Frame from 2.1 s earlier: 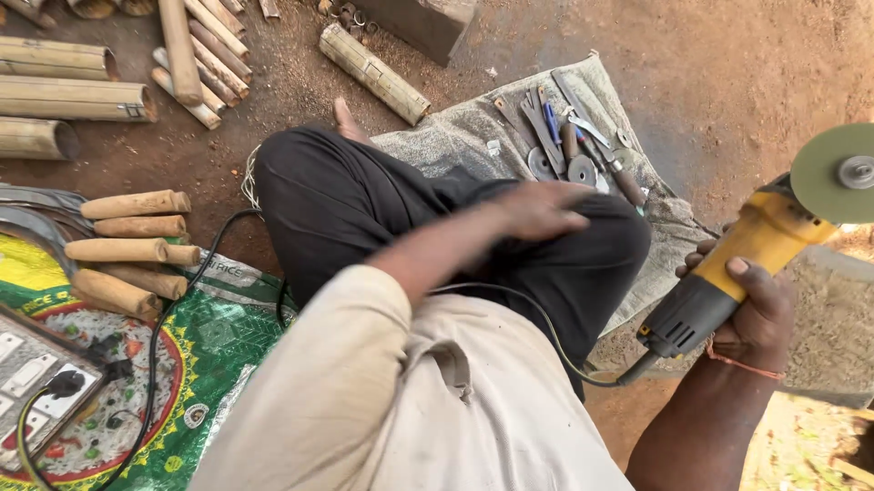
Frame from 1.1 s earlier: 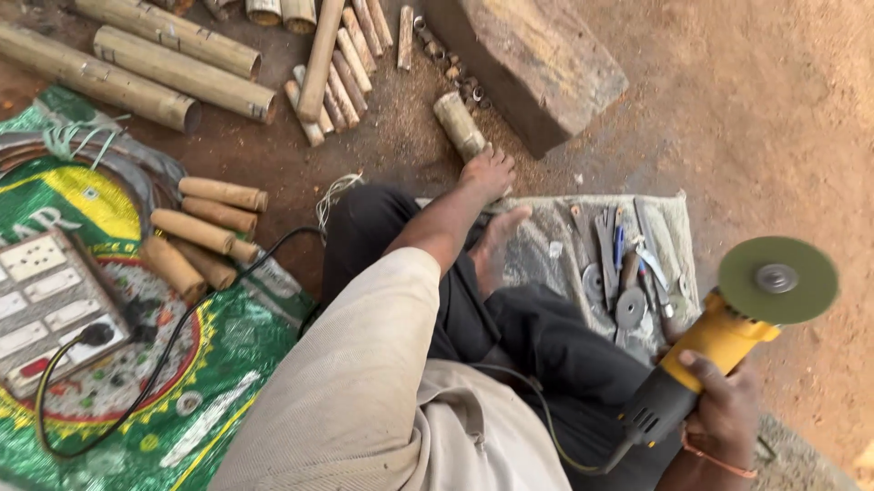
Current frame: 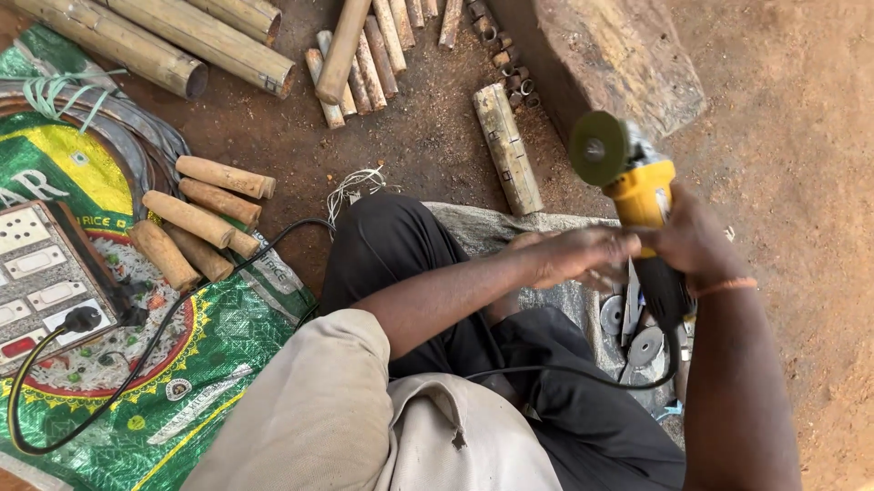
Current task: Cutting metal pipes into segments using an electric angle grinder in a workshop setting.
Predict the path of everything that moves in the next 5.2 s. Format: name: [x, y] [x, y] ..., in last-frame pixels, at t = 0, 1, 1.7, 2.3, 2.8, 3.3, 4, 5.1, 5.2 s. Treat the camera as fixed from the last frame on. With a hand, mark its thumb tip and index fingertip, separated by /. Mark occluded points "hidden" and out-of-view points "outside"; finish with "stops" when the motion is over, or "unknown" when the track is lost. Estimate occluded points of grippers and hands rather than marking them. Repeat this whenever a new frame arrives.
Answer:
yellow and black angle grinder: [645, 211] [572, 175] [571, 175] [572, 177] [571, 183] [568, 177] [568, 182] [614, 231] [618, 253]
left hand: [633, 260]/[630, 245] [565, 178]/[577, 194] [563, 180]/[575, 197] [565, 181]/[578, 199] [565, 187]/[576, 204] [562, 182]/[574, 200] [561, 189]/[571, 206] [604, 245]/[610, 250] [610, 265]/[615, 266]
right hand: [625, 239]/[645, 202] [562, 208]/[584, 173] [561, 208]/[586, 175] [560, 213]/[592, 177] [561, 218]/[586, 182] [554, 212]/[588, 177] [553, 217]/[585, 184] [596, 267]/[634, 231] [600, 291]/[640, 252]

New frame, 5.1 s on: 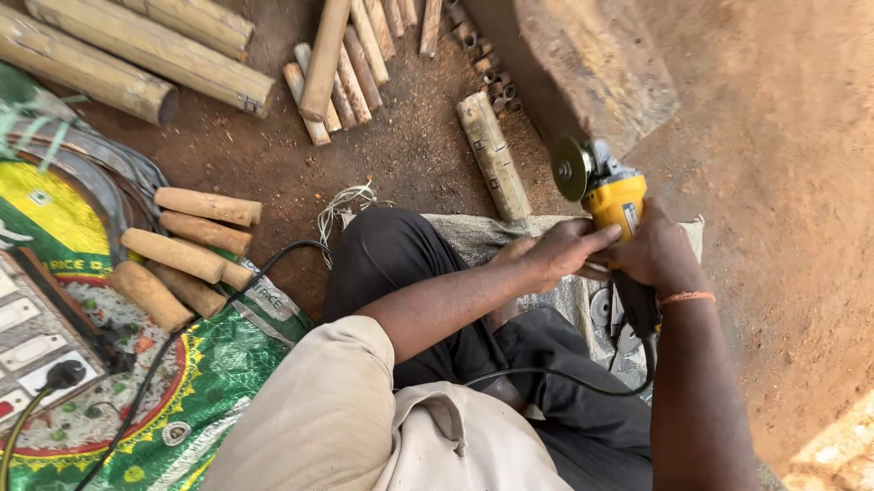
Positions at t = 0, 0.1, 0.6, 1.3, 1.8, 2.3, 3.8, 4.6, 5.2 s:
yellow and black angle grinder: [620, 218] [626, 239] [609, 200] [577, 171] stops
left hand: [614, 232]/[616, 237] [621, 251]/[622, 252] [612, 216]/[611, 226] [577, 177]/[583, 195] [577, 176]/[584, 194] [576, 178]/[583, 196] stops
right hand: [605, 254]/[638, 217] [610, 277]/[646, 238] [606, 232]/[626, 203] [577, 197]/[593, 178] [578, 203]/[591, 169] [574, 206]/[595, 174] stops

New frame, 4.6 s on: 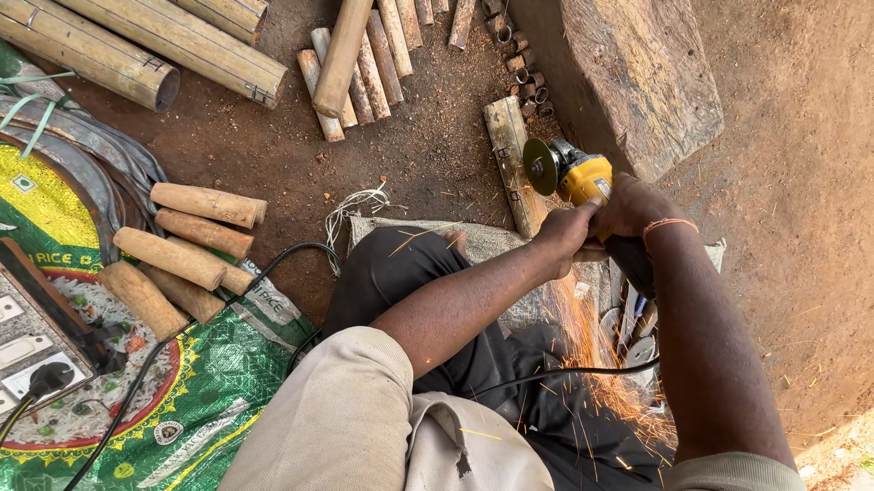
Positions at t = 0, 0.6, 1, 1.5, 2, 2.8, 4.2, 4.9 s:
yellow and black angle grinder: [595, 195] [596, 197] [595, 196] [594, 197] [614, 202] [734, 320] [710, 362] [612, 243]
short marked beige metal pipe: [515, 166] [515, 166] [515, 166] [515, 166] [515, 166] [515, 166] [537, 153] [518, 144]
left hand: [595, 201]/[601, 222] [594, 204]/[600, 222] [594, 203]/[599, 223] [597, 210]/[597, 228] [614, 212]/[609, 223] [553, 267]/[548, 260] [535, 184]/[577, 190] [615, 253]/[607, 255]
right hand: [591, 229]/[616, 199] [590, 231]/[616, 199] [588, 236]/[615, 201] [593, 225]/[618, 200] [606, 234]/[634, 188] [710, 332]/[720, 301] [689, 371]/[709, 337] [595, 274]/[629, 243]

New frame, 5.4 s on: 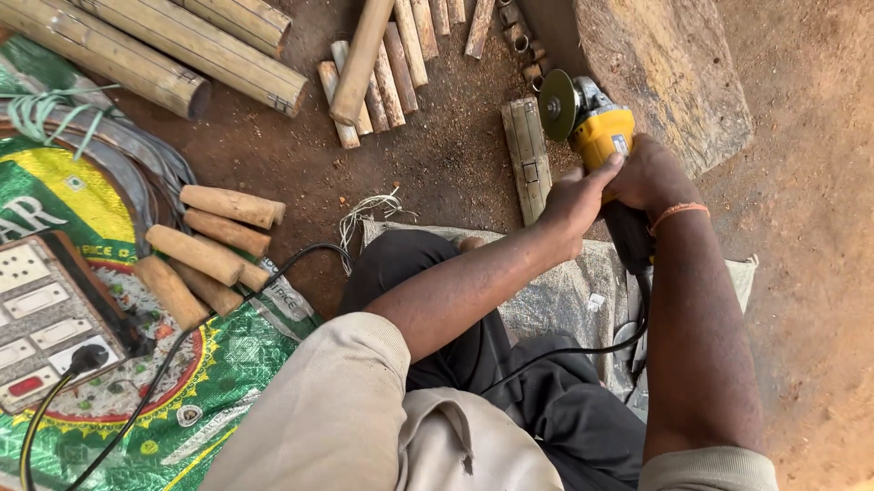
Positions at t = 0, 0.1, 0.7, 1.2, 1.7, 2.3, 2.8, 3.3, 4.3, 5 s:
yellow and black angle grinder: [609, 153] [603, 141] [598, 132] [596, 138] [595, 137] [594, 136] [590, 137] [597, 134] [595, 145] [597, 146]
left hand: [615, 160]/[608, 172] [614, 150]/[605, 162] [610, 139]/[605, 149] [607, 142]/[600, 155] [605, 143]/[595, 156] [602, 141]/[600, 158] [597, 142]/[595, 159] [610, 144]/[601, 159] [594, 153]/[591, 169] [610, 155]/[602, 169]
right hand: [601, 190]/[630, 161] [590, 175]/[610, 143] [594, 170]/[614, 138] [586, 173]/[606, 141] [587, 169]/[602, 130] [587, 169]/[609, 131] [586, 169]/[612, 132] [592, 172]/[621, 140] [589, 175]/[623, 129] [589, 183]/[610, 138]

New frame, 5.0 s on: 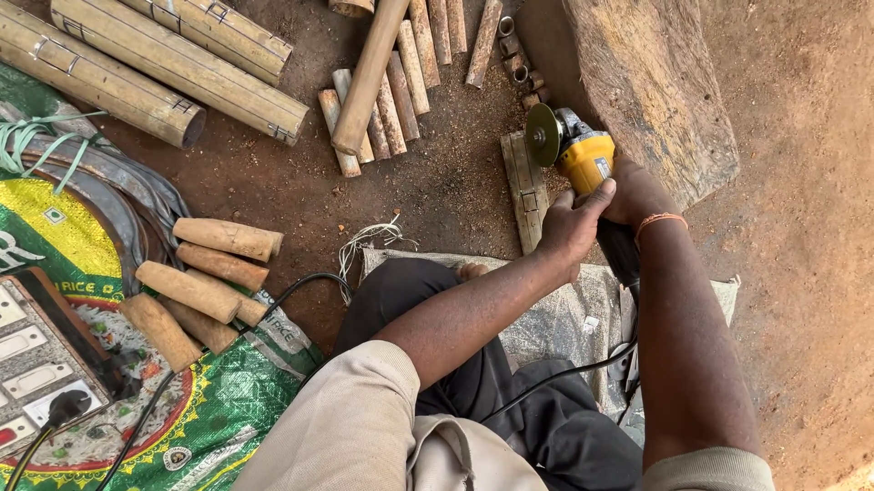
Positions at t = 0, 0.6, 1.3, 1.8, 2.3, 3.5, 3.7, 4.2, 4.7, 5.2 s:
yellow and black angle grinder: [593, 175] [589, 179] [626, 279] [626, 284] [625, 283] [622, 285] stops
left hand: [608, 186]/[598, 196] [598, 190]/[597, 197] [642, 288]/[635, 303] [640, 293]/[632, 306] [638, 293]/[630, 306] [635, 294]/[629, 312] stops
right hand: [586, 209]/[604, 166] [590, 209]/[618, 174] [623, 316]/[645, 284] [623, 322]/[646, 285] [621, 322]/[647, 287] [618, 324]/[647, 291] [618, 325]/[648, 290] [620, 324]/[646, 294] [619, 326]/[646, 292] [615, 326]/[639, 297]

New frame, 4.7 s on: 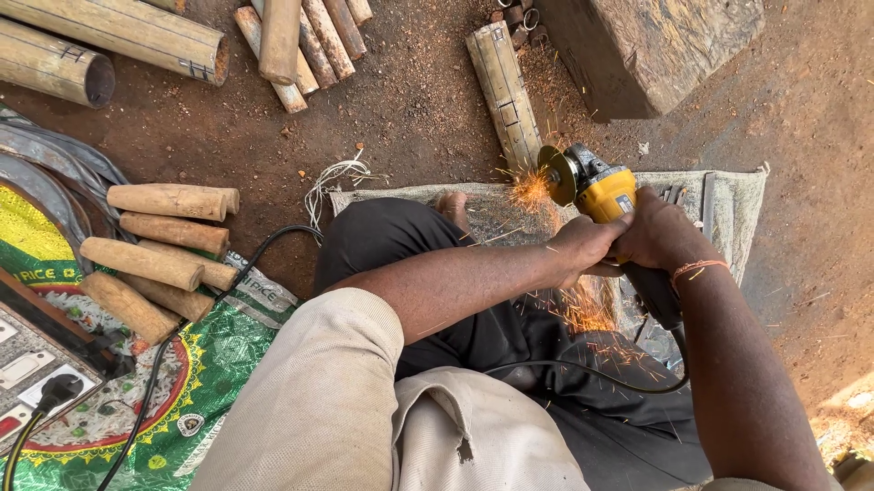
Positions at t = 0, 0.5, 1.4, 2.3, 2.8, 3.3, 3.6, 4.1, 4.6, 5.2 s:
yellow and black angle grinder: [615, 210] [612, 210] [617, 212] [614, 215] [612, 214] [623, 217] [609, 220] [605, 218] [733, 276] outside
left hand: [627, 218]/[624, 238] [626, 219]/[625, 239] [629, 222]/[622, 233] [626, 226]/[622, 240] [623, 227]/[623, 242] [636, 232]/[630, 241] [618, 231]/[611, 242] [617, 231]/[616, 243] [660, 234]/[662, 214] [558, 342]/[541, 312]
right hand: [614, 252]/[645, 210] [609, 252]/[636, 217] [612, 252]/[641, 211] [610, 257]/[641, 215] [608, 258]/[638, 219] [611, 263]/[652, 212] [604, 262]/[632, 221] [610, 259]/[630, 221] [700, 300]/[703, 265] outside/[747, 482]

